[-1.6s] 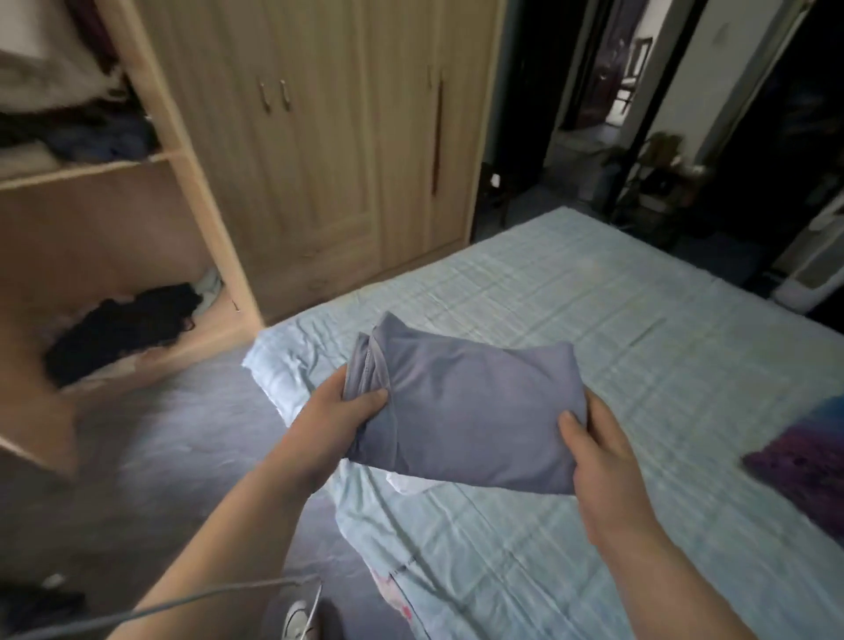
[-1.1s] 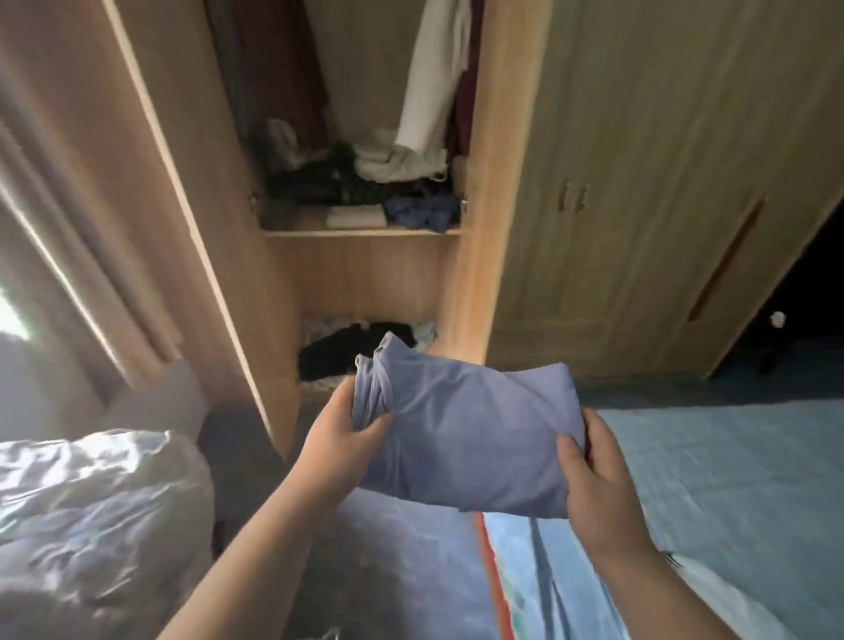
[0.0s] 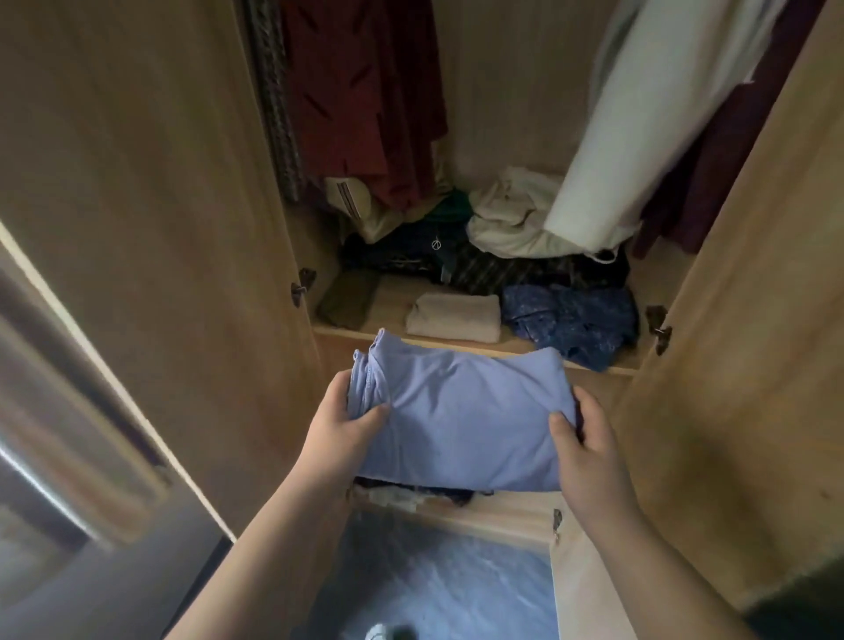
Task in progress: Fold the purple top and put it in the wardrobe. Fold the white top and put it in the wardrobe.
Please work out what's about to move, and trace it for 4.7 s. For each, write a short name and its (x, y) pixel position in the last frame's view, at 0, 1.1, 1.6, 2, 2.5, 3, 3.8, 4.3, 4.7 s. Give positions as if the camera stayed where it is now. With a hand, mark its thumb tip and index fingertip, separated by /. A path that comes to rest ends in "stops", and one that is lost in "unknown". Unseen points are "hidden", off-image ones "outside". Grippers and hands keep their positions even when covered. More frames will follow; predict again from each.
folded purple top: (464, 416) (455, 282) (452, 287) (445, 270) (444, 307) hidden hidden hidden hidden
left hand: (391, 405)/(382, 384) (417, 292)/(402, 281) (442, 309)/(441, 301) (452, 310)/(456, 304) (585, 545)/(616, 512) unknown
right hand: (551, 409)/(551, 384) (502, 299)/(516, 297) (466, 310)/(473, 307) (495, 329)/(508, 321) (618, 633)/(665, 618) unknown

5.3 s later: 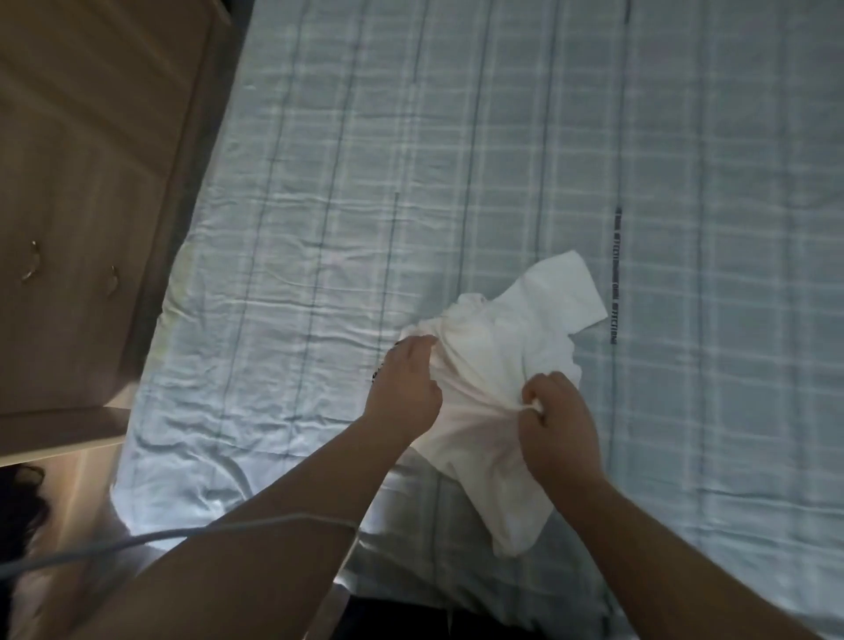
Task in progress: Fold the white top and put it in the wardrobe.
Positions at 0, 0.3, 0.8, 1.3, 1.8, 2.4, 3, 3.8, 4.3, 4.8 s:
white long-sleeved top: (491, 383) (508, 392) (503, 376) (502, 395) (479, 405) (290, 593) outside hidden hidden hidden
left hand: (428, 382)/(429, 336) (458, 413)/(466, 388) (450, 430)/(464, 416) (433, 426)/(439, 443) (354, 421)/(374, 415) outside unknown
right hand: (531, 413)/(526, 407) (567, 482)/(561, 467) (482, 430)/(477, 385) (472, 489)/(448, 447) (485, 499)/(427, 478) (270, 487)/(229, 421) unknown

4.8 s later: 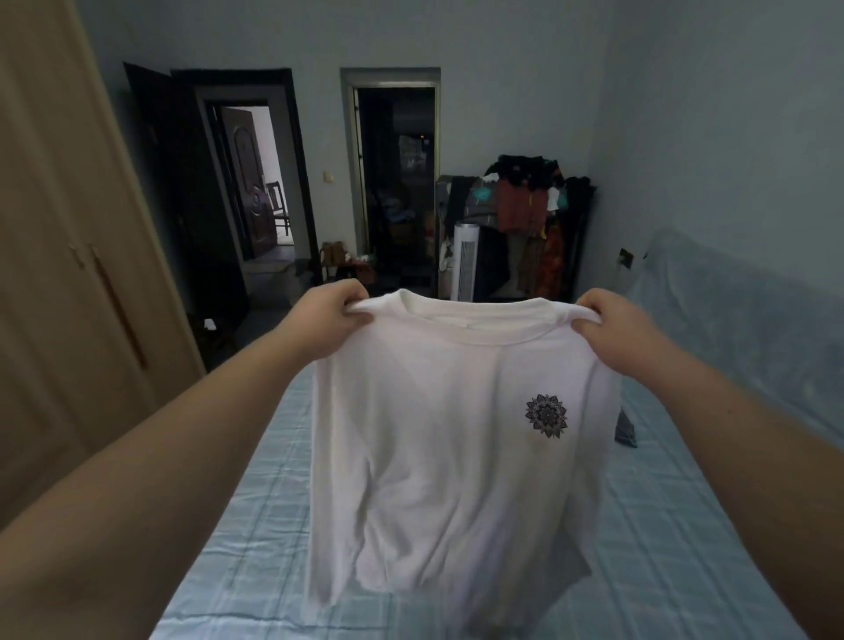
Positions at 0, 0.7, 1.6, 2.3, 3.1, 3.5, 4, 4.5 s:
white long-sleeved top: (459, 449) (355, 462) outside (395, 559) (405, 595) stops
left hand: (367, 312)/(368, 310) (247, 330)/(249, 340) (201, 437)/(199, 451) (334, 445)/(336, 447) (366, 499)/(367, 480) (379, 503)/(375, 486) (365, 545)/(363, 523) outside
right hand: (577, 317)/(574, 318) (529, 322)/(528, 335) (471, 424)/(482, 438) (466, 445)/(468, 452) (439, 498)/(439, 488) (433, 499)/(438, 481) (433, 546)/(434, 523) outside

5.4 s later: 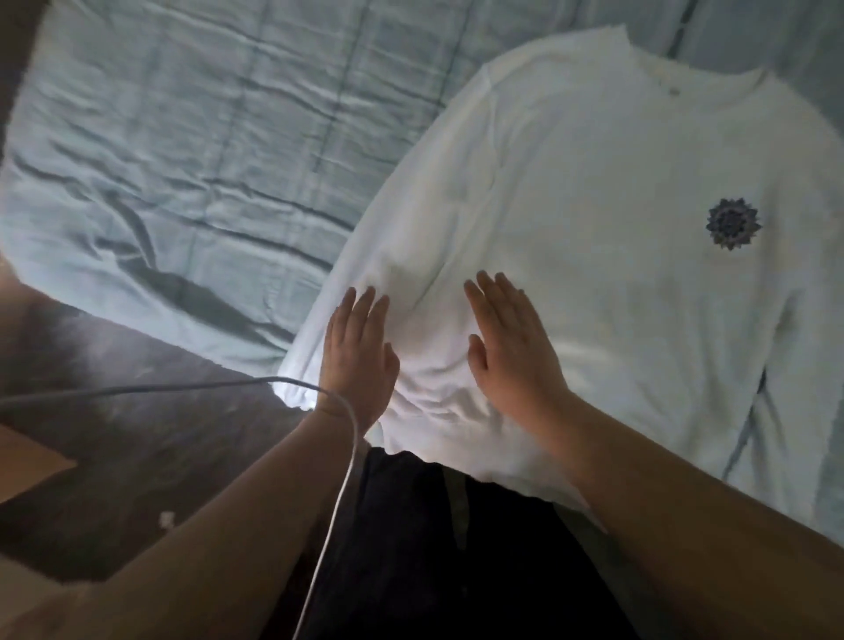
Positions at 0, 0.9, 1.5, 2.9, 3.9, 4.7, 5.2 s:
white long-sleeved top: (607, 277) (543, 267) (529, 248) (516, 247) (576, 313) (544, 323) (537, 308)
left hand: (382, 347)/(380, 299) (225, 253)/(215, 260) (189, 251)/(191, 250) (172, 224)/(184, 230) (603, 203)/(604, 154) (664, 234)/(674, 192) (749, 301)/(769, 273)
right hand: (480, 337)/(475, 286) (307, 259)/(294, 207) (299, 243)/(296, 199) (251, 209)/(240, 200) (760, 152)/(734, 171) (843, 281)/(834, 285) (825, 427)/(840, 416)

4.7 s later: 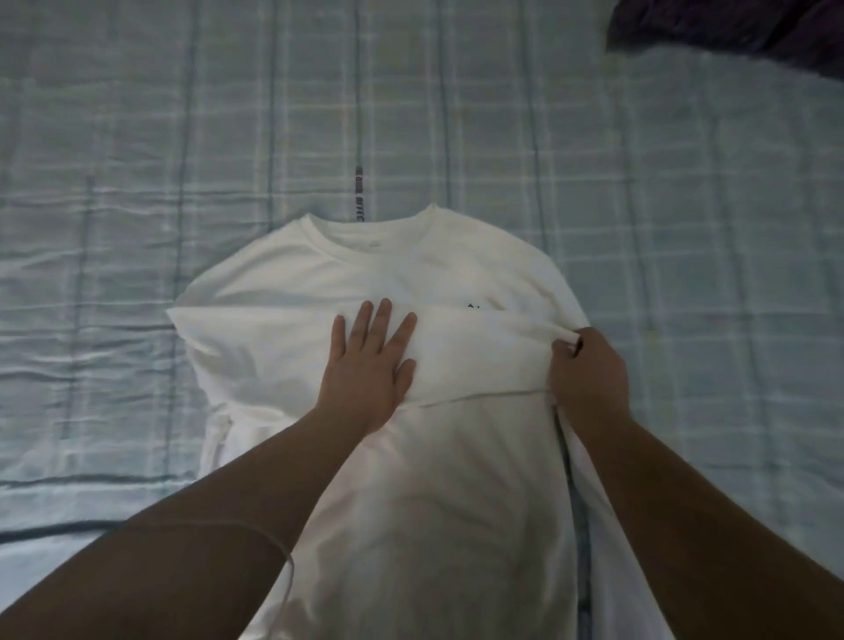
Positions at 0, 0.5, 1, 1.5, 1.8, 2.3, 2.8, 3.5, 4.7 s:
white long-sleeved top: (402, 442) (400, 438) (426, 420) (480, 409) (467, 386) (483, 361) (521, 346) (521, 376) (376, 448)
left hand: (408, 359)/(405, 316) (489, 402)/(502, 363) (619, 438)/(649, 431) (691, 404)/(692, 398) (673, 405)/(675, 397) (703, 423)/(690, 419) (701, 447)/(703, 441) (759, 412)/(780, 388) (276, 315)/(278, 309)
right hand: (565, 342)/(567, 343) (631, 477)/(642, 455) (654, 562)/(655, 571) outside (761, 610)/(757, 571) (785, 526)/(797, 505) outside outside (433, 363)/(448, 314)

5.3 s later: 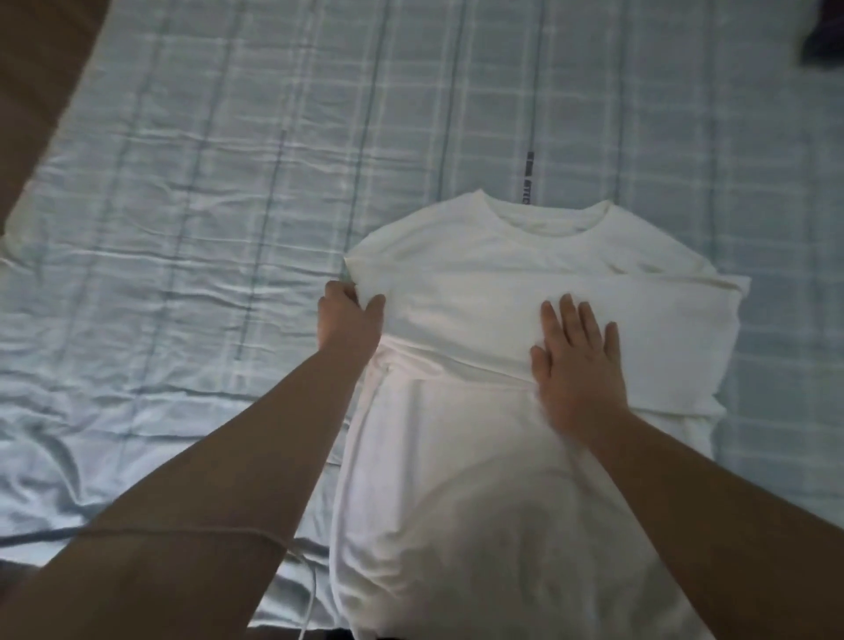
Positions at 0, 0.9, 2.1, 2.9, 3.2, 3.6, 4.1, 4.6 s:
white long-sleeved top: (527, 416) (530, 411) (556, 462) (558, 325) (551, 296) (541, 302) stops
left hand: (380, 297)/(357, 298) (367, 592)/(344, 576) outside/(317, 620) (319, 210)/(330, 213) (373, 163)/(385, 171) (414, 203)/(410, 189) (423, 314)/(412, 275) (421, 318)/(421, 284)
right hand: (541, 349)/(551, 308) outside/(696, 626) outside outside (786, 226)/(788, 218) (720, 233)/(709, 233) (668, 338)/(684, 298) (672, 333)/(684, 297)

